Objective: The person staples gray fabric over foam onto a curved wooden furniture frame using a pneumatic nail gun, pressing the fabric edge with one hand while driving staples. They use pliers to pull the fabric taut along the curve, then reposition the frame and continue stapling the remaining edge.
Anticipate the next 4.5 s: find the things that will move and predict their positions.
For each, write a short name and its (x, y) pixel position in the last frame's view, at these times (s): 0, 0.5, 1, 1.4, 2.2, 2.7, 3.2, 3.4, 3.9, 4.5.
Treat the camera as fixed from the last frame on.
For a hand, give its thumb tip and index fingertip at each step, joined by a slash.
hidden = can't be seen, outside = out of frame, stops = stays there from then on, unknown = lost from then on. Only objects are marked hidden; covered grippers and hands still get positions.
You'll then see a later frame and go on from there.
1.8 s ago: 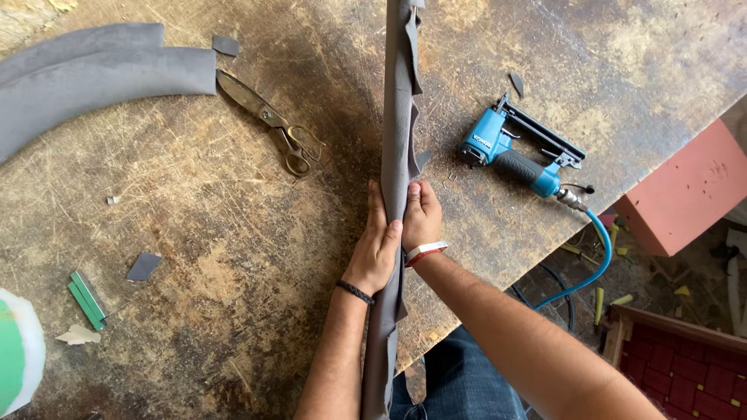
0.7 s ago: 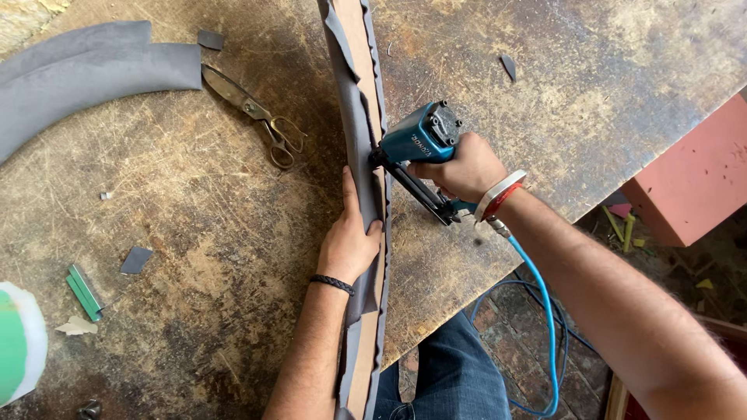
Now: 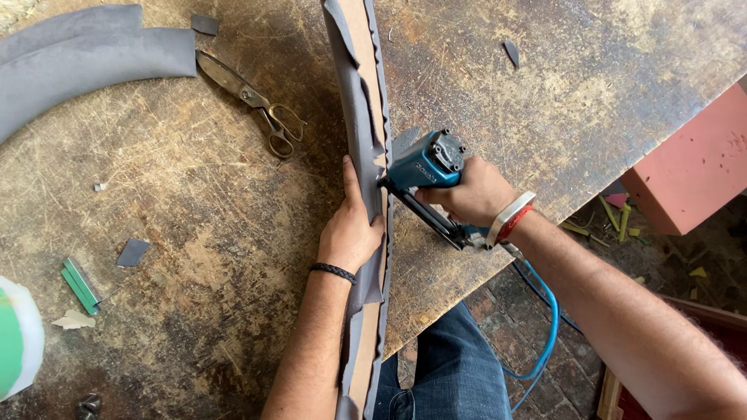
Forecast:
curved wooden frame covered in gray fabric: (369, 157) (371, 159) (398, 157) (420, 166) (387, 147) (383, 151) (383, 156) (382, 156) (379, 151) (376, 151)
blue pneumatic staple gun: (434, 183) (453, 197) (482, 176) (482, 176) (482, 176) (450, 227) (426, 265) (416, 290) (491, 179) (499, 176)
left hand: (379, 219)/(338, 157) (389, 229)/(344, 167) (407, 204)/(386, 159) (371, 285)/(366, 245) (382, 265)/(354, 206) (378, 264)/(353, 204) (381, 278)/(351, 206) (380, 286)/(350, 208) (370, 275)/(350, 207) (381, 218)/(355, 178)
right hand: (420, 199)/(441, 204) (438, 219)/(459, 209) (408, 221)/(396, 232) (422, 223)/(408, 227) (437, 207)/(452, 183) (443, 242)/(462, 236) (419, 274)/(443, 274) (415, 298)/(435, 293) (476, 197)/(491, 158) (387, 226)/(375, 232)

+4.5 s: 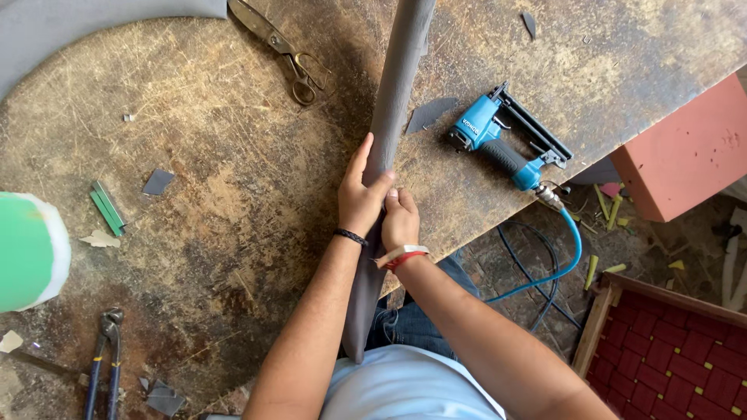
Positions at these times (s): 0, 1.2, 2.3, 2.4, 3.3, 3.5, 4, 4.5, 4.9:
curved wooden frame covered in gray fabric: (391, 111) (383, 109) (366, 75) (362, 73) (366, 71) (366, 66) (355, 65) stops
blue pneumatic staple gun: (505, 140) (505, 140) (423, 178) (398, 182) (427, 190) (432, 183) (448, 176) (558, 149) (492, 106)
left hand: (390, 175)/(369, 135) (378, 221)/(359, 182) (373, 206)/(346, 168) (376, 203)/(348, 163) (388, 212)/(356, 168) (382, 215)/(356, 179) (418, 215)/(389, 154) (540, 260)/(499, 179) (452, 136)/(466, 150)
right hand: (395, 185)/(382, 190) (388, 192)/(380, 203) (432, 198)/(437, 188) (409, 198)/(415, 194) (427, 207)/(428, 201) (438, 195)/(419, 178) (453, 190)/(425, 170) (544, 168)/(542, 186) (485, 127)/(456, 122)

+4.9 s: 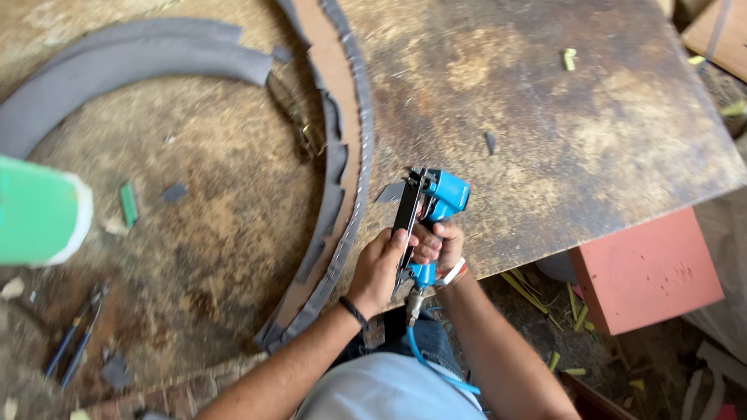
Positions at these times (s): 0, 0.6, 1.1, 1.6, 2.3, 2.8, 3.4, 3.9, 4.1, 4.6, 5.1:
curved wooden frame covered in gray fabric: (348, 157) (348, 145) (365, 164) (378, 193) (369, 176) (359, 165) (359, 158) (358, 164) (360, 162) (364, 162) (357, 170)
blue pneumatic staple gun: (427, 219) (414, 205) (433, 224) (433, 224) (433, 224) (435, 213) (358, 250) (349, 275) (342, 281) (341, 293) (331, 311)
left hand: (404, 229)/(417, 240) (359, 246)/(348, 230) (330, 318)/(308, 292) (362, 349)/(355, 296) (352, 277)/(342, 246) (346, 263)/(333, 224) (348, 264)/(333, 223) (335, 283)/(338, 255) (345, 289)/(340, 253) (348, 292)/(338, 249) (339, 316)/(336, 257)
right hand: (439, 225)/(418, 215) (413, 217)/(421, 207) (380, 254)/(383, 246) (387, 263)/(376, 266) (362, 249)/(358, 258) (422, 236)/(451, 187) (374, 255)/(392, 258) (370, 278)/(387, 274) (367, 287)/(388, 287) (367, 295)/(384, 286) (361, 311)/(387, 298)

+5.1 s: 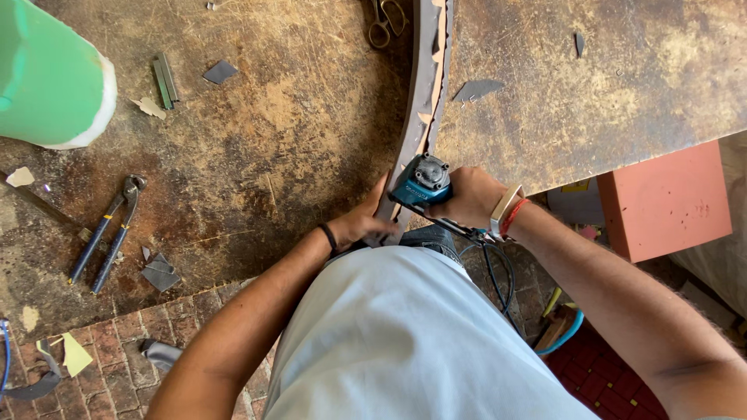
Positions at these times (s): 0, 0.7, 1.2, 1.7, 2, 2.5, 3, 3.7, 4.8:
curved wooden frame covered in gray fabric: (428, 64) (428, 68) (408, 57) (411, 35) stops
blue pneumatic staple gun: (431, 196) (487, 176) (522, 154) (534, 115) (556, 123) (566, 107) (557, 109) (584, 101) (518, 92)
left hand: (401, 223)/(391, 166) (388, 209)/(386, 196) (328, 199)/(321, 181) (496, 144)/(491, 80) (543, 169)/(527, 108) (553, 138)/(534, 115) (448, 98)/(456, 90) (577, 101)/(553, 97) (474, 94)/(495, 117)
right hand: (431, 215)/(454, 204) (470, 189)/(486, 195) (518, 148)/(503, 149) (532, 119)/(503, 113) (563, 124)/(548, 141) (575, 105)/(557, 119) (559, 106)/(536, 101) (598, 107)/(566, 91) (538, 85)/(512, 75)

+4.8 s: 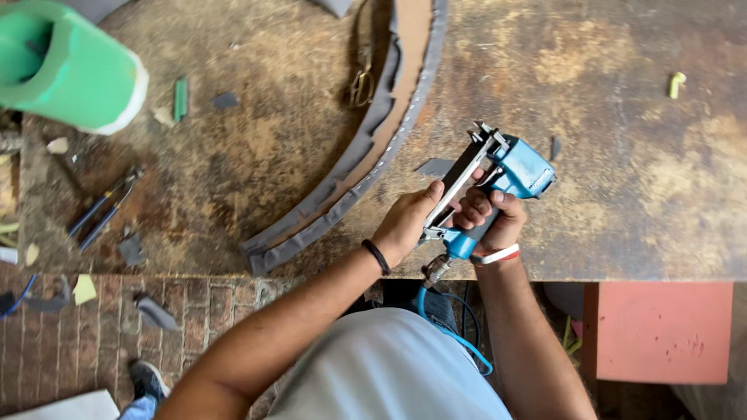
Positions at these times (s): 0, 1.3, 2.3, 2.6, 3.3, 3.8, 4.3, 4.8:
curved wooden frame covered in gray fabric: (393, 117) (417, 108) (409, 160) (410, 159) (412, 163) (414, 162) (411, 159) (424, 136)
blue pneumatic staple gun: (490, 189) (494, 208) (494, 208) (494, 208) (494, 208) (494, 208) (494, 208) (496, 194)
blue-handled pincer pliers: (107, 208) (104, 199) (295, 242) (298, 243) (299, 244) (347, 250) (306, 231) (228, 161)
left hand: (432, 185)/(453, 210) (167, 201)/(147, 174) (341, 239)/(345, 207) (337, 240)/(344, 210) (324, 239)/(339, 217) (325, 276)/(340, 220) (330, 232)/(328, 201) (284, 177)/(283, 145)
right hand: (497, 193)/(480, 176) (343, 219)/(345, 206) (300, 256)/(295, 242) (297, 255)/(292, 242) (306, 251)/(289, 257) (358, 289)/(356, 293) (318, 282)/(333, 275) (478, 222)/(509, 180)

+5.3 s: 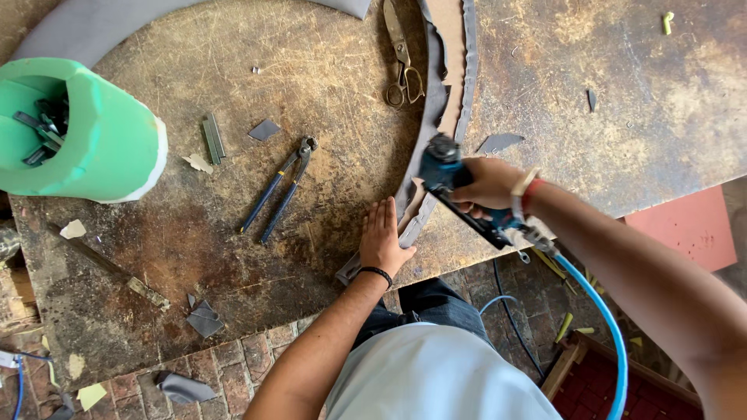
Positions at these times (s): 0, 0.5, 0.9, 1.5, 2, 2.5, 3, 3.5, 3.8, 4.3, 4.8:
curved wooden frame covered in gray fabric: (449, 99) (455, 97) (454, 95) (441, 100) (422, 95) (440, 142) (441, 149) (446, 161) (444, 162) (453, 165) (454, 167)
blue pneumatic staple gun: (458, 184) (440, 171) (444, 167) (533, 152) (575, 141) (592, 141) stops
left hand: (413, 249)/(388, 196) (418, 246)/(394, 191) (417, 247)/(393, 193) (411, 234)/(380, 191) (437, 142)/(397, 98) (434, 225)/(414, 175) (459, 165)/(438, 137) (457, 197)/(431, 168) (455, 195)/(429, 151) (470, 104)/(463, 86) (471, 132)/(454, 112)
right hand: (453, 199)/(455, 194) (443, 182)/(453, 190) (444, 177)/(456, 186) (510, 163)/(524, 154) (541, 167)/(550, 143) (459, 90)/(480, 85) (483, 89)/(480, 102) (465, 132)/(473, 144) (483, 124)/(471, 138) (485, 127)/(466, 137) (487, 131)/(468, 139)

